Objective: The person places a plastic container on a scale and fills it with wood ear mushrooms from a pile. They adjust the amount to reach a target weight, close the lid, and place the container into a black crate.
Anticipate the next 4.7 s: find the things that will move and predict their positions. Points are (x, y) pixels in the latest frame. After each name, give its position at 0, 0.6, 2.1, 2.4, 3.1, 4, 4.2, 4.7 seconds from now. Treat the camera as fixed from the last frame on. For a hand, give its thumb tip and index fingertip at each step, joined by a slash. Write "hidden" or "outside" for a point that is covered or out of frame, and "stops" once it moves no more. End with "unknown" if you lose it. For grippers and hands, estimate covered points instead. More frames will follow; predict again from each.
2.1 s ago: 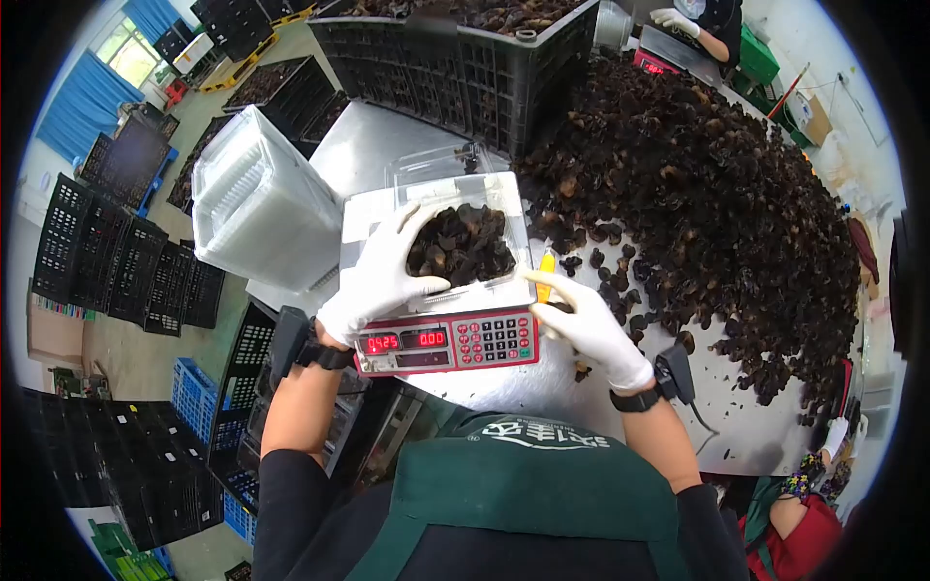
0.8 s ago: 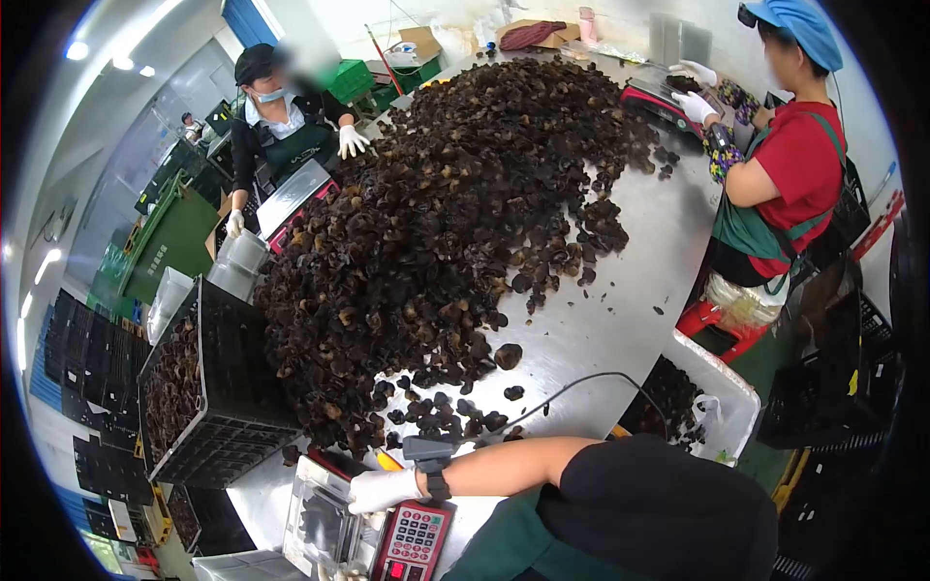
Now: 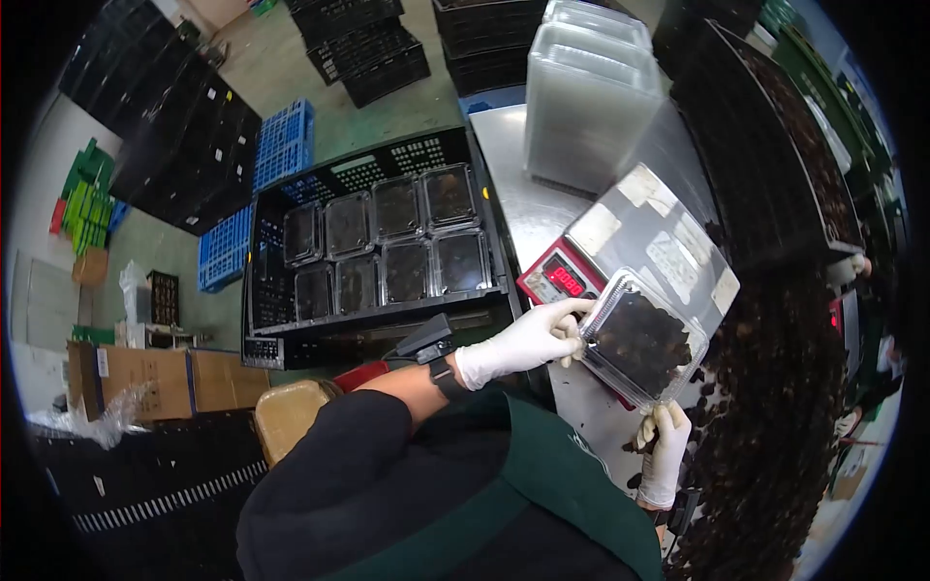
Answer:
clear plastic clamshell container: (639, 340) (544, 302) hidden hidden hidden hidden hidden hidden
small bunch of dark mushroom scraps: hidden hidden hidden (635, 521) (662, 544) hidden hidden hidden
left hand: (580, 347)/(597, 309) (439, 288)/(448, 213) unknown
right hand: (659, 405)/(646, 414) (611, 349)/(608, 359) unknown

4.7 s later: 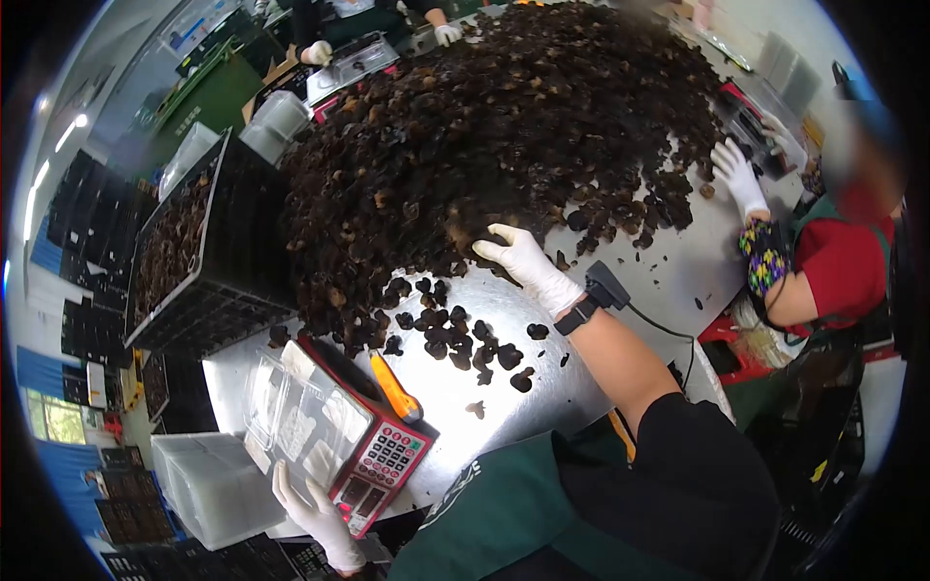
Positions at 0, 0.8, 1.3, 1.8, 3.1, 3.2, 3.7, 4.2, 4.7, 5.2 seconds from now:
handful of wood ear mushrooms: (482, 244) (298, 429) (317, 435) (317, 435) (317, 435) (317, 435) (317, 435) hidden hidden hidden
small bunch of wood ear mushrooms: hidden hidden (506, 367) (494, 346) (398, 325) (346, 365) (307, 412) (320, 424) hidden hidden
dark wood ear mushroom piece: hidden hidden (472, 409) (471, 403) (445, 441) (436, 465) (420, 486) (552, 418) hidden hidden
left hand: (306, 481)/(280, 464) (323, 466)/(276, 448) (317, 469)/(284, 450) (485, 421)/(481, 392) (453, 447)/(446, 434) (442, 463)/(437, 449) (430, 480)/(418, 466) (490, 465)/(478, 432) (318, 459)/(281, 419) (307, 459)/(272, 435)
right hand: (473, 245)/(480, 230) (315, 463)/(291, 442) (526, 377)/(517, 323) (490, 358)/(487, 349) (397, 340)/(384, 330) (345, 379)/(325, 370) (318, 451)/(263, 430) (535, 389)/(533, 411) (653, 338)/(652, 334) (470, 363)/(463, 351)

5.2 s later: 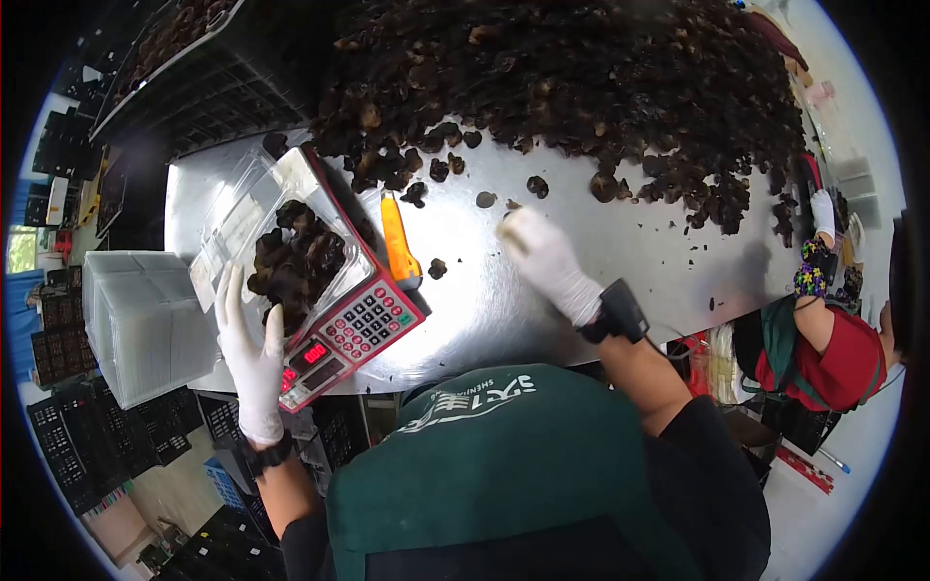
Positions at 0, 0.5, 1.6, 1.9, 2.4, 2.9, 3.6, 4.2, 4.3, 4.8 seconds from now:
clear plastic clamshell container: (298, 259) (298, 259) (298, 259) (298, 259) (298, 259) (308, 262) (313, 242) (273, 422) (278, 450) hidden
small bunch of wood ear mushrooms: (513, 214) (452, 151) (253, 292) (262, 286) hidden hidden hidden hidden hidden hidden
left hand: (272, 307)/(237, 265) (265, 321)/(225, 286) (224, 407)/(186, 391) (210, 388)/(175, 370) (204, 282)/(185, 252) (184, 245)/(163, 222) (279, 345)/(237, 308) (294, 492)/(279, 472) (301, 497)/(296, 486) (193, 462)/(169, 450)
right hand: (503, 249)/(500, 232) (447, 163)/(446, 136) (257, 310)/(234, 282) (266, 224)/(249, 209) (538, 207)/(528, 202) (451, 221)/(439, 213) (341, 230)/(334, 215) (298, 425)/(262, 396) (315, 409)/(282, 383) (387, 362)/(357, 343)

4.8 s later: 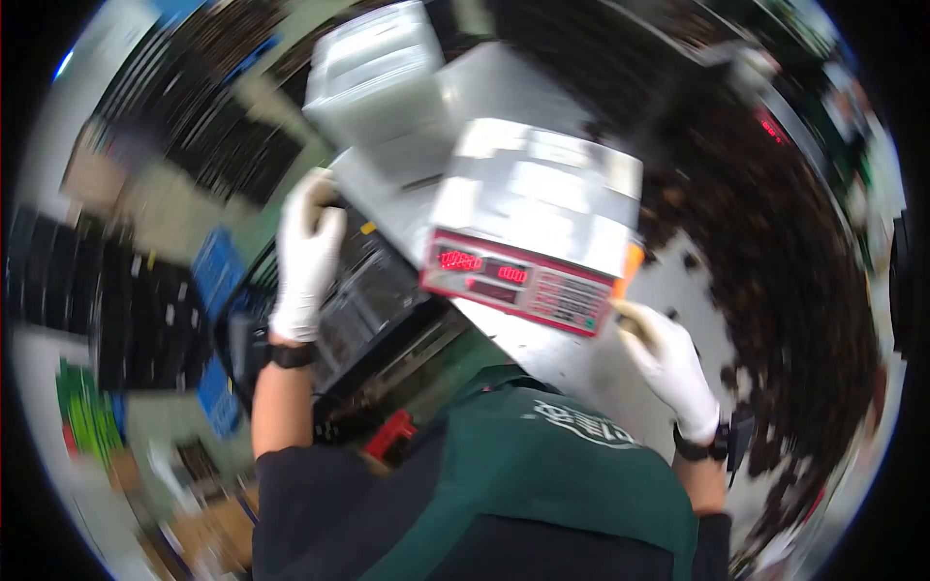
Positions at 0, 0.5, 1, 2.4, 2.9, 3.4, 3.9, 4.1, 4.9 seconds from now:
clear plastic clamshell container: hidden hidden (398, 29) (602, 220) (618, 221) (605, 205) stops
handful of wood ear mushrooms: hidden hidden hidden (742, 328) (692, 246) (586, 200) (592, 218) (596, 228) (596, 228)
dark wood ear mushroom piece: hidden hidden hidden hidden hidden hidden (546, 176) (554, 178) (664, 368)
left hand: (334, 212)/(328, 177) (347, 81)/(346, 78) (337, 38)/(338, 32) (559, 252)/(579, 226) (615, 234)/(629, 193) (548, 158)/(577, 160) (519, 151)/(548, 146) (534, 153)/(560, 145) (663, 379)/(707, 335)
right hand: (626, 335)/(620, 306) (663, 501)/(667, 456) (739, 428)/(746, 390) (761, 315)/(757, 303) (716, 230)/(699, 212) (599, 196)/(596, 164) (590, 207)/(596, 175) (588, 207)/(595, 178) (678, 355)/(656, 355)

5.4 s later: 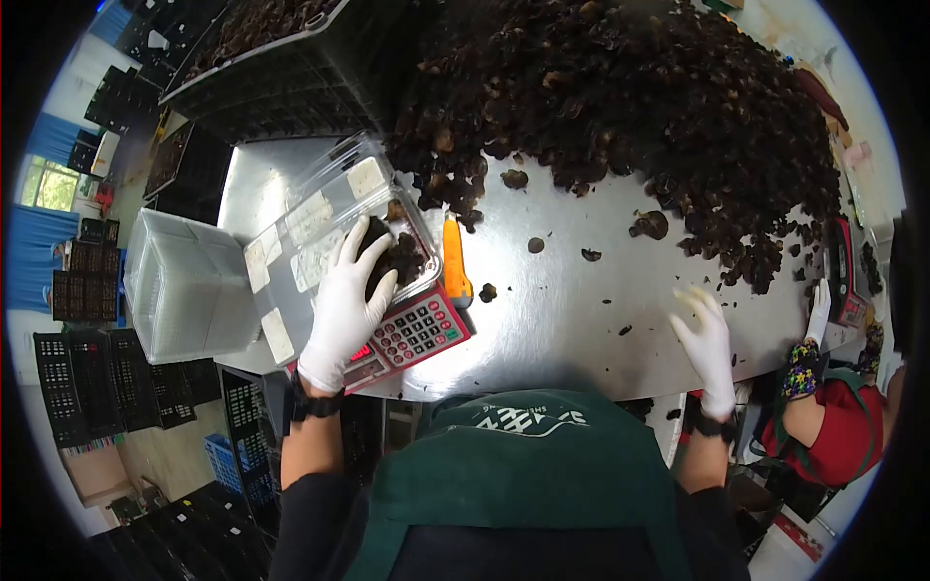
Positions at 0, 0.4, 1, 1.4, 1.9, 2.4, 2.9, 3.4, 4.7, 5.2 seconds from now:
clear plastic clamshell container: (371, 254) (350, 258) (351, 253) (352, 254) (359, 256) (357, 256) (358, 255) (358, 262) (366, 262) (366, 262)
orange utility knife: (455, 260) (451, 260) (456, 282) stops
handful of wood ear mushrooms: hidden hidden hidden hidden hidden hidden hidden hidden (635, 214) (545, 203)
left hand: (389, 276)/(387, 239) (365, 281)/(353, 243) (369, 282)/(363, 245) (371, 281)/(365, 245) (364, 291)/(358, 251) (366, 293)/(358, 251) (354, 300)/(349, 257) (349, 302)/(338, 261) (332, 327)/(308, 284) (321, 335)/(300, 300)
right hand: (676, 322)/(682, 294) (447, 267)/(443, 246) (411, 163)/(403, 150) (549, 174)/(539, 144) (485, 186)/(474, 155) (444, 126)/(443, 107) (574, 189)/(577, 141) (651, 209)/(663, 182) (635, 173)/(618, 170) (544, 160)/(517, 163)

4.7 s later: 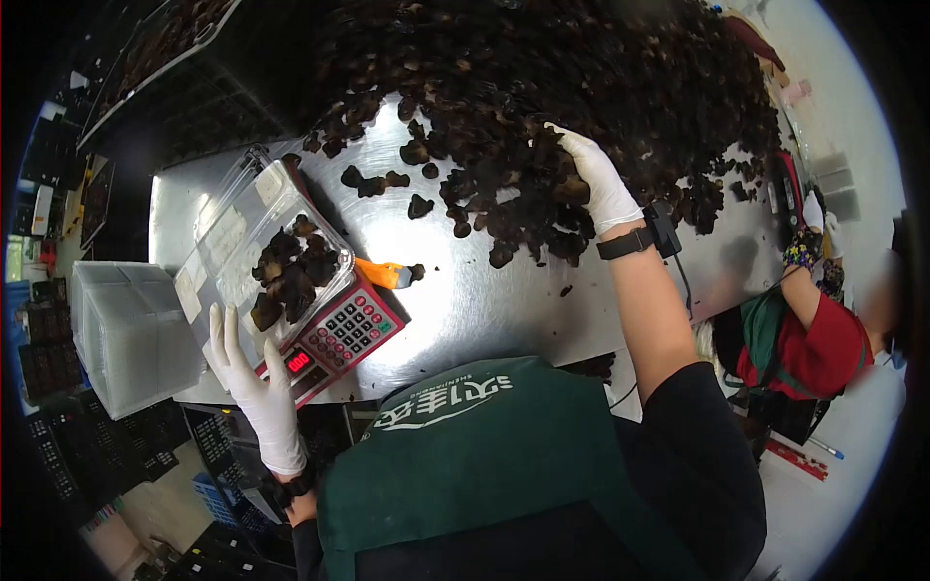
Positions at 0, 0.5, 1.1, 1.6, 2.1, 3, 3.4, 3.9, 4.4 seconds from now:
handful of wood ear mushrooms: (557, 171) (456, 174) (454, 222) (491, 218) (529, 219) (494, 228) (471, 230) (515, 220) (497, 226)
left hand: (263, 344)/(229, 305) (253, 354)/(224, 323) (405, 209)/(400, 205) (417, 217)/(413, 218) (600, 315)/(631, 287) (479, 274)/(478, 259) (449, 248)/(457, 245) (627, 321)/(626, 279) (503, 294)/(531, 254)
right hand: (551, 129)/(533, 128) (450, 131)/(420, 138) (452, 175)/(417, 188) (496, 175)/(468, 171) (562, 211)/(534, 213) (506, 183)/(489, 188) (482, 185)/(465, 188) (531, 182)/(507, 187) (501, 184)/(480, 193)

